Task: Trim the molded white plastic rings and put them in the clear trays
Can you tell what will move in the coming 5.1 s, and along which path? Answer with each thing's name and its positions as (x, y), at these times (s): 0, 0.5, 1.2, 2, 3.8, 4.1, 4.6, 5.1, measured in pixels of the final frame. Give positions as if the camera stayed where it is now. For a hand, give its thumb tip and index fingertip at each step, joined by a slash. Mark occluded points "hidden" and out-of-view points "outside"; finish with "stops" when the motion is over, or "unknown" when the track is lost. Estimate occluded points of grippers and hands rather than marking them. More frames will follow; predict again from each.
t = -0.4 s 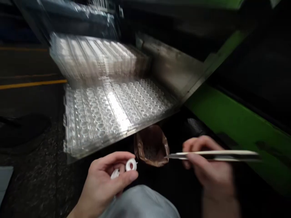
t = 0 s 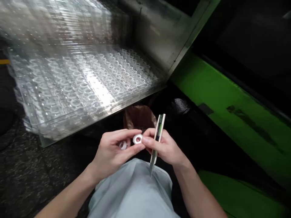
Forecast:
utility knife with cream and black handle: (157, 143) (151, 155) (181, 127) (172, 125) hidden hidden hidden hidden
white plastic ring: (138, 139) (137, 138) (120, 136) (111, 139) outside hidden hidden hidden
white plastic ring: (123, 145) (123, 145) hidden hidden hidden hidden hidden (106, 51)
left hand: (144, 145)/(143, 134) (141, 145)/(140, 131) (119, 139)/(125, 130) (105, 143)/(118, 132) outside unknown
right hand: (142, 138)/(144, 144) (144, 136)/(144, 147) (151, 130)/(153, 124) (126, 136)/(125, 128) unknown

